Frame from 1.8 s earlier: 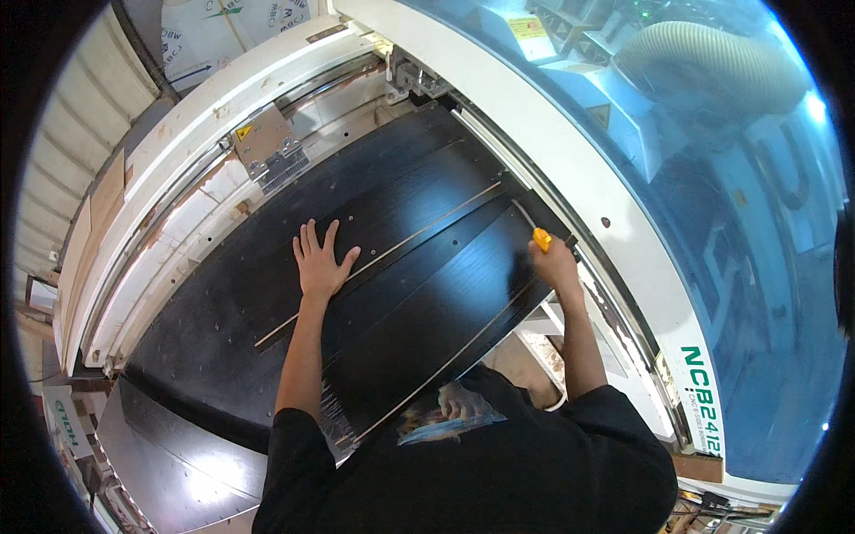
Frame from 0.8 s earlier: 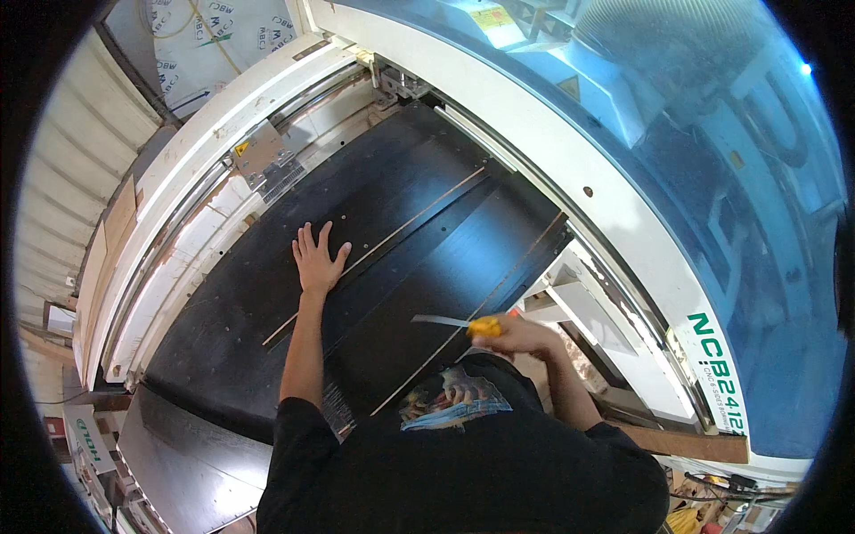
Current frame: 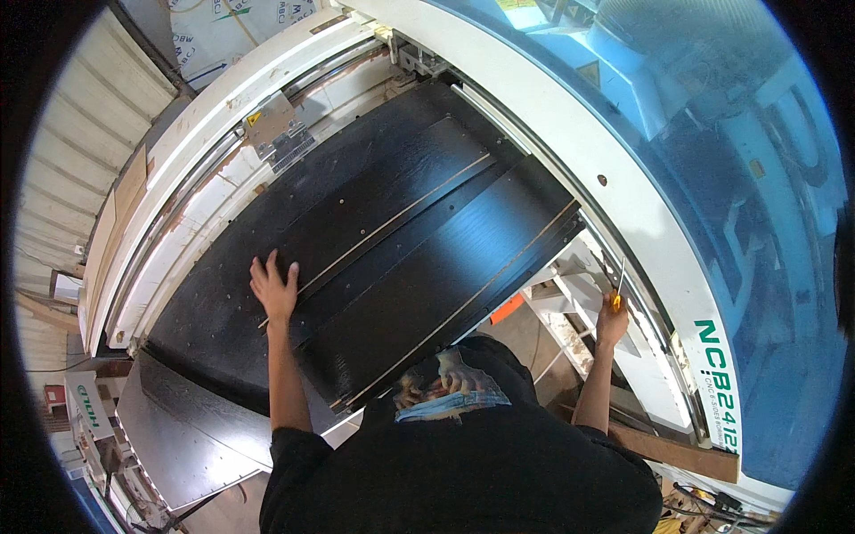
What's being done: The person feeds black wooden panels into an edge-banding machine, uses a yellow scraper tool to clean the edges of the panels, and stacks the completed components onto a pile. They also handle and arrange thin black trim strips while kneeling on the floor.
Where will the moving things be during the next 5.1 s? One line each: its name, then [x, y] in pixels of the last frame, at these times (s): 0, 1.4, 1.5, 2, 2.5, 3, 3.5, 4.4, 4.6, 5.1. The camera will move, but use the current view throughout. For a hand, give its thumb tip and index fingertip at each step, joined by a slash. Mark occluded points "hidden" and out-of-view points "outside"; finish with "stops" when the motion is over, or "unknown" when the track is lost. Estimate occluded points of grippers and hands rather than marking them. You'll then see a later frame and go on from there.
black grooved wooden panel: [363, 214] [315, 324] [300, 331] [206, 402] [204, 406] [204, 400] [196, 415] stops
black grooved wooden panel: [438, 287] [438, 287] [438, 287] [438, 287] [438, 287] [438, 287] [438, 287] [438, 280] [441, 278] [392, 231]
left hand: [295, 266]/[273, 251] [227, 402]/[221, 409] [225, 401]/[214, 407] [252, 418]/[233, 429] [244, 427]/[227, 433] [234, 430]/[221, 431] [230, 441]/[220, 445] [318, 342]/[307, 329] [318, 344]/[308, 332] [297, 294]/[277, 280]
right hand: [609, 294]/[620, 292] [433, 210]/[452, 200] [412, 227]/[428, 218] [338, 414]/[330, 416] [354, 384]/[349, 386] [359, 368]/[353, 368] [459, 243]/[463, 239] [499, 215]/[513, 193] [484, 300]/[483, 256] [441, 252]/[436, 213]

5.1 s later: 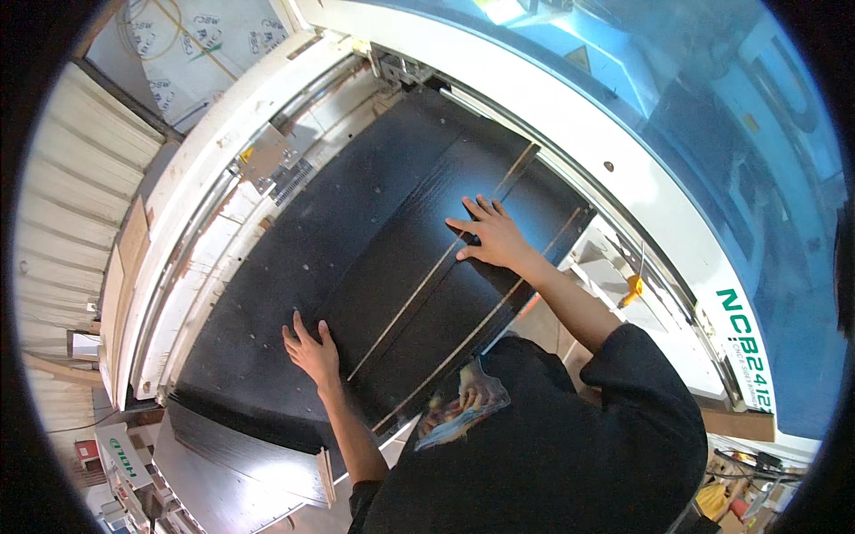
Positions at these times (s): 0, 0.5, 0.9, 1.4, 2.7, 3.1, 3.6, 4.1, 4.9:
black grooved wooden panel: [405, 247] [340, 185] [348, 162] [355, 152] [351, 158] [350, 159] [353, 151] [408, 109] [408, 109]
left hand: [321, 325]/[298, 314] [318, 279]/[295, 265] [314, 256]/[298, 244] [328, 231]/[311, 220] [332, 222]/[296, 225] [333, 222]/[296, 225] [330, 227]/[294, 228] [330, 226]/[298, 223] [362, 257]/[334, 239]
right hand: [458, 261]/[447, 223] [398, 181]/[393, 151] [398, 164]/[393, 137] [417, 144]/[416, 116] [404, 154]/[424, 113] [405, 153]/[426, 113] [397, 158]/[421, 118] [422, 260]/[416, 228] [629, 271]/[636, 271]

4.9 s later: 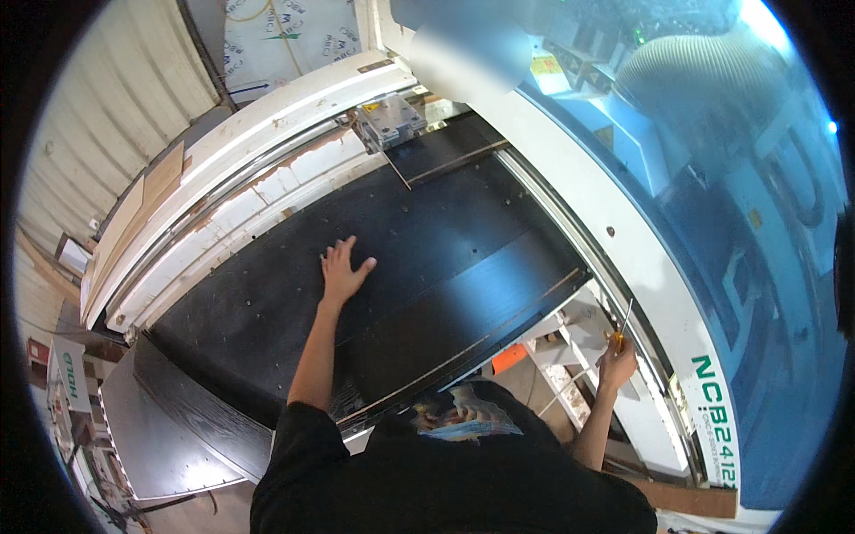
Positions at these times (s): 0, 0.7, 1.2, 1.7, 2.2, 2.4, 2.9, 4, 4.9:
yellow air blow gun: [616, 340] [489, 336] [500, 360] [494, 357] [493, 357] [493, 357] [492, 356] [484, 348] [485, 350]
left hand: [377, 262]/[356, 239] [507, 359]/[497, 335] [513, 377]/[507, 352] [508, 374]/[501, 351] [507, 374]/[501, 350] [507, 375]/[501, 349] [507, 375]/[502, 349] [502, 368]/[494, 343] [502, 369]/[496, 344]
right hand: [614, 338]/[621, 340] [480, 284]/[482, 276] [469, 271]/[489, 291] [474, 269]/[495, 287] [493, 265]/[494, 289] [493, 267]/[494, 291] [489, 264]/[492, 294] [443, 286]/[473, 299] [450, 284]/[480, 303]

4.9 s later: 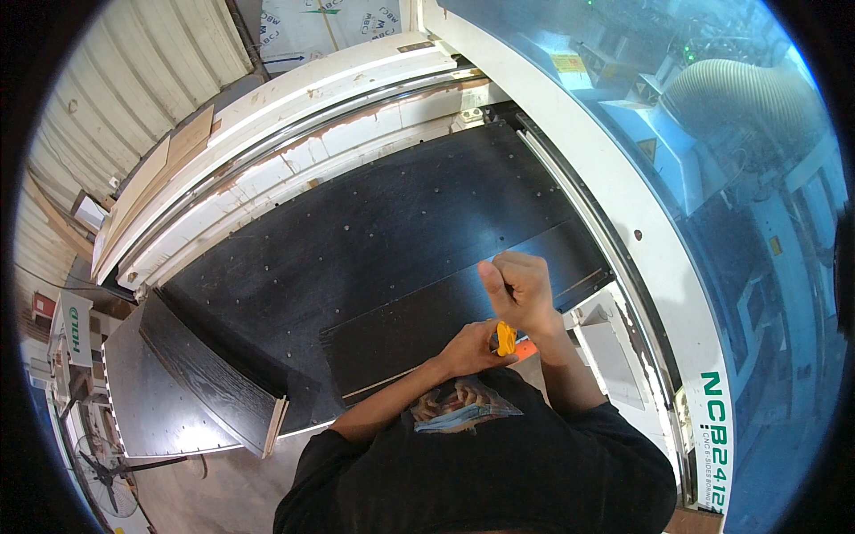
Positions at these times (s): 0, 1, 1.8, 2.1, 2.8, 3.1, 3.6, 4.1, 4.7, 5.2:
right hand: [480, 265]/[506, 288] [495, 257]/[505, 286] [499, 260]/[506, 286] [494, 262]/[506, 287] [483, 272]/[501, 295] [482, 275]/[500, 298] [489, 266]/[504, 287] [494, 254]/[508, 280] [503, 253]/[508, 281] [490, 268]/[503, 290]

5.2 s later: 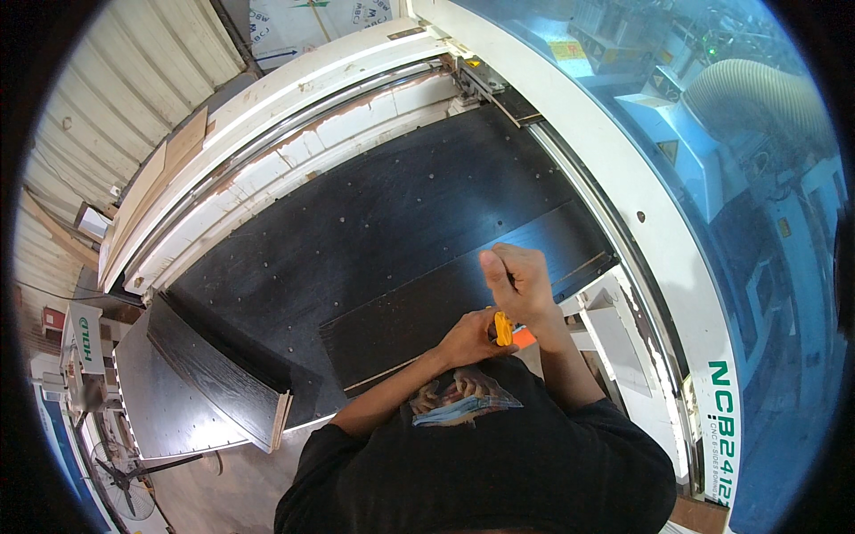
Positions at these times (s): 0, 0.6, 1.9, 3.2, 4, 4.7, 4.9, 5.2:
yellow air blow gun: [501, 328] [505, 330] [496, 305] [519, 292] [537, 272] [548, 232] [490, 265] [465, 286]
black grooved wooden panel: [521, 107] [521, 107] [521, 107] [521, 107] [416, 132] [405, 177] stops
left hand: [516, 349]/[510, 323] [516, 354]/[515, 325] [503, 336]/[499, 308] [394, 237]/[376, 225] [429, 167]/[413, 147] [403, 232]/[389, 201] stops
right hand: [481, 256]/[497, 278] [496, 246]/[509, 273] [474, 306]/[476, 287] [500, 297]/[515, 301] [515, 271]/[533, 285] [533, 236]/[542, 251] [477, 270]/[495, 279] [452, 298]/[472, 296]

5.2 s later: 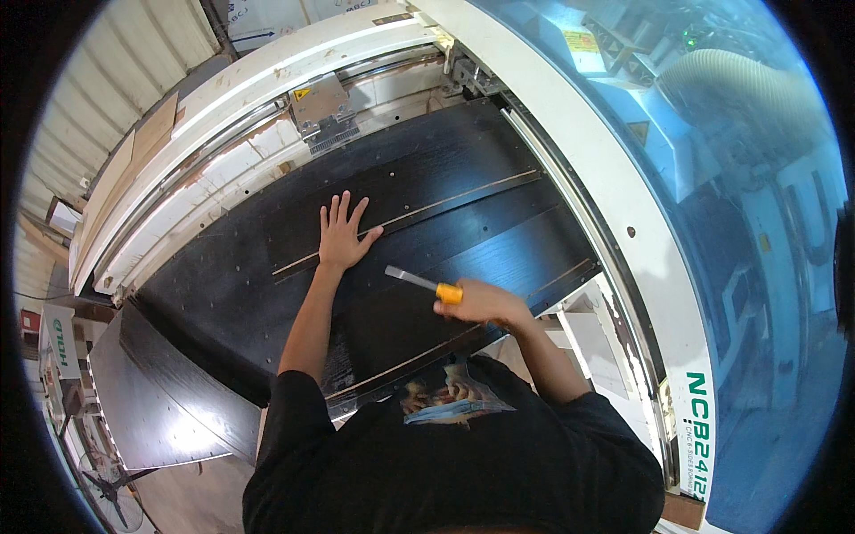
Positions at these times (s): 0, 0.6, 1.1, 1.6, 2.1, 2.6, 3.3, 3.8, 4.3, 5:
yellow air blow gun: [449, 294] [616, 310] hidden hidden hidden hidden hidden hidden hidden hidden
black grooved wooden panel: [398, 195] [408, 195] [403, 216] [398, 220] [347, 293] [278, 411] [215, 438] [229, 386] [223, 400] [224, 444]
left hand: [381, 230]/[364, 199] [380, 229]/[368, 200] [348, 260]/[334, 234] [296, 287]/[275, 276] [239, 363]/[237, 363] [223, 464]/[224, 466] [161, 427]/[155, 428] [159, 375]/[150, 380] [144, 386]/[143, 392] [223, 452]/[222, 448]
right hand: [436, 307]/[455, 303] [607, 304]/[612, 313] [610, 312]/[626, 309] [509, 183]/[527, 169] [515, 203]/[527, 201] [454, 220]/[452, 215] [383, 166]/[374, 180] [387, 163]/[381, 182] [387, 162]/[377, 182] [415, 280]/[400, 247]

